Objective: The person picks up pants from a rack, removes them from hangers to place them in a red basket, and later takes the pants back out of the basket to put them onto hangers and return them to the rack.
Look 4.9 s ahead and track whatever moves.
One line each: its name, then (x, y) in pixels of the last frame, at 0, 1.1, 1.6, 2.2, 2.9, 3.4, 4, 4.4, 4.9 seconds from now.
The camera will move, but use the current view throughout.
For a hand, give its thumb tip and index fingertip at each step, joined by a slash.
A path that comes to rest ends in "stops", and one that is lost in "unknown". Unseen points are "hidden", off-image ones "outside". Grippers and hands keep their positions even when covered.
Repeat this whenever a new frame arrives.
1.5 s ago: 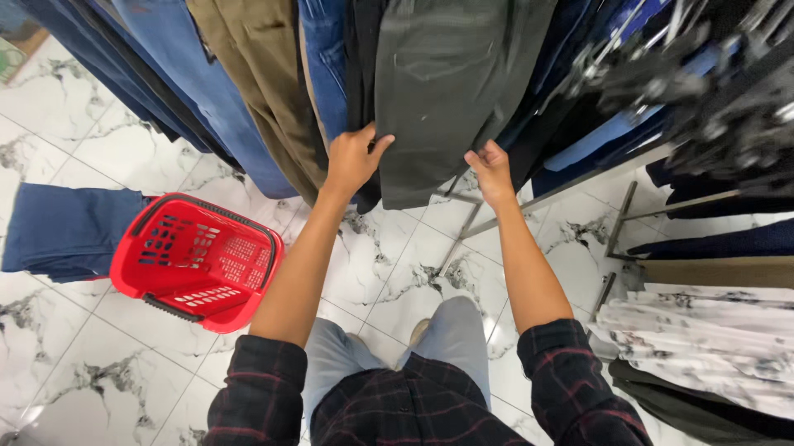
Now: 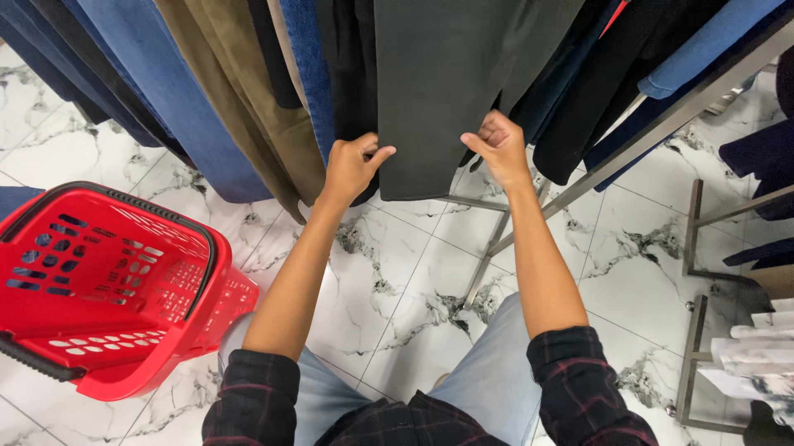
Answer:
left hand: (390, 152)/(382, 153) (370, 249)/(373, 269) outside (401, 177)/(393, 177) outside outside outside outside outside
right hand: (464, 138)/(474, 128) (471, 176)/(462, 189) outside outside outside outside outside (313, 24)/(356, 38) outside

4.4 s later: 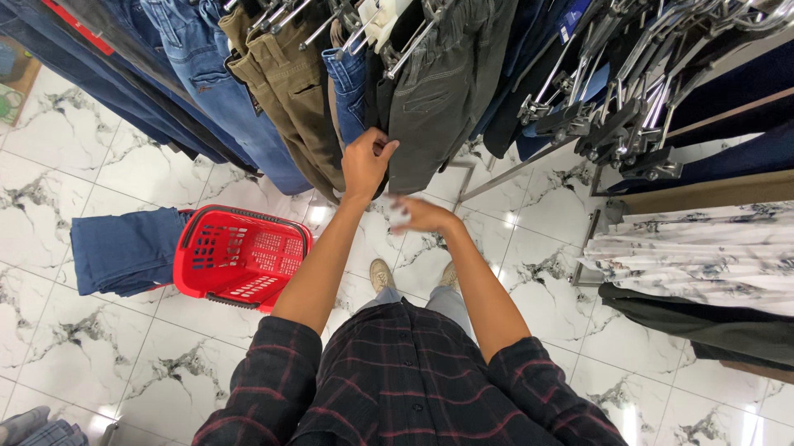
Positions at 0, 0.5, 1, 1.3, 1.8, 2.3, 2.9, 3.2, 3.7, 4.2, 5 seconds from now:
left hand: (394, 141)/(385, 142) (393, 147)/(388, 144) (390, 149)/(384, 146) (387, 154)/(381, 152) (372, 208)/(369, 213) (364, 299)/(359, 303) (327, 279)/(325, 284) (285, 246)/(282, 248) (299, 240)/(292, 249) (297, 247)/(294, 254) (296, 250)/(293, 254)
right hand: (388, 235)/(390, 210) (411, 144)/(402, 134) (430, 166)/(425, 162) (432, 138)/(423, 130) (421, 194)/(420, 196) (440, 315)/(441, 318) (471, 178)/(499, 158) (482, 112)/(536, 124) (481, 63)/(520, 72) (491, 54)/(516, 46) (500, 85)/(521, 51)

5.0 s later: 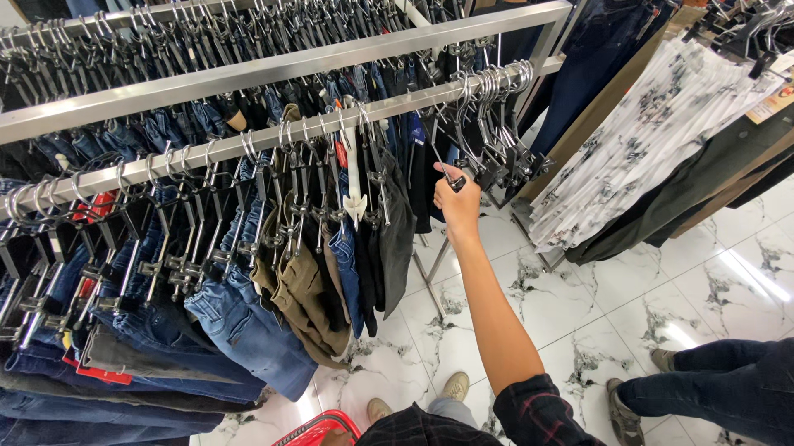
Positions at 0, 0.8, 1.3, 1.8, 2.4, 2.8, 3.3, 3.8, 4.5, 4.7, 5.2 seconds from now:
metal clip hanger: (447, 149) (451, 214) (447, 329) (400, 442) outside outside outside stops
left hand: (356, 428)/(355, 436) (362, 427)/(361, 439) outside outside outside outside outside outside outside outside outside
right hand: (442, 184)/(435, 163) (480, 271)/(472, 251) (499, 366)/(480, 352) outside outside outside outside outside outside outside outside

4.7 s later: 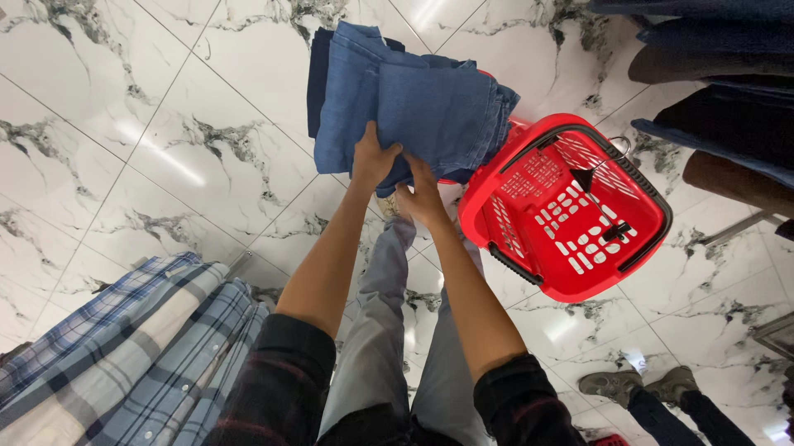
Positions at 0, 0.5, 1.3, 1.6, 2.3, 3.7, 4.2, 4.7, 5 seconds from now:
blue elastic-waist jeans: (424, 111) (413, 161) (337, 338) (288, 353) (273, 415) outside outside outside (135, 445)
left hand: (399, 145)/(381, 129) (402, 207)/(378, 173) (300, 422)/(282, 354) outside/(245, 393) outside outside outside outside outside
right hand: (399, 185)/(402, 152) (463, 203)/(477, 202) (364, 387)/(388, 329) (312, 387)/(319, 332) outside/(248, 423) outside outside outside outside

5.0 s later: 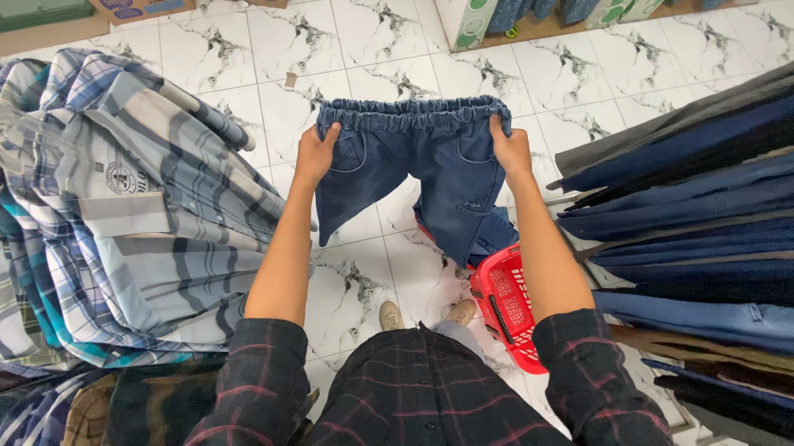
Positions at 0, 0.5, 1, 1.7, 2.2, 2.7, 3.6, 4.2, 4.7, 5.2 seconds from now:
blue elastic-waist jeans: (412, 161) (489, 153) (562, 132) (542, 175) (595, 139) (533, 210) (487, 226) (501, 217) (509, 227) (503, 231)
left hand: (335, 120)/(338, 128) (420, 92)/(416, 106) (507, 49)/(501, 63) (512, 91)/(504, 94) (592, 29)/(588, 29) (492, 145)/(492, 149) (457, 190)/(442, 193) (474, 215)/(480, 207) (526, 266)/(532, 263) (517, 272)/(523, 269)
right hand: (492, 117)/(490, 144) (601, 92)/(606, 129) (708, 95)/(693, 121) (649, 164)/(628, 188) (727, 155)/(688, 177) (619, 206)/(604, 228) (535, 220)/(530, 239) (543, 244)/(550, 246) (537, 288)/(542, 289) (545, 297)/(546, 293)

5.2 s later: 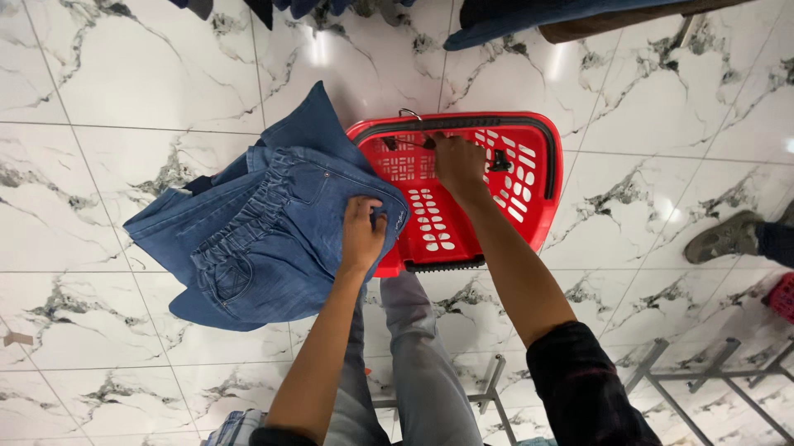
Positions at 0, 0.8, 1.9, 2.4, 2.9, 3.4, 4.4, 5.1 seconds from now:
metal clip hanger: (439, 144) (427, 160) (233, 213) (225, 206) (212, 210) (201, 210) (194, 220) (212, 213)
blue elastic-waist jeans: (295, 229) (273, 239) (266, 258) (251, 258) (257, 254) (263, 255) (250, 265) (259, 261)
left hand: (382, 218)/(379, 206) (265, 251)/(271, 246) (212, 265)/(188, 256) (196, 253)/(175, 251) (203, 249)/(178, 251) (206, 261)/(190, 249) (194, 268)/(183, 263) (211, 258)/(179, 242)
right hand: (441, 158)/(434, 142) (431, 170)/(434, 153) (232, 222)/(243, 208) (225, 208)/(240, 198) (161, 257)/(149, 246) (170, 248)/(166, 241) (182, 268)/(166, 258) (186, 259)/(150, 241)

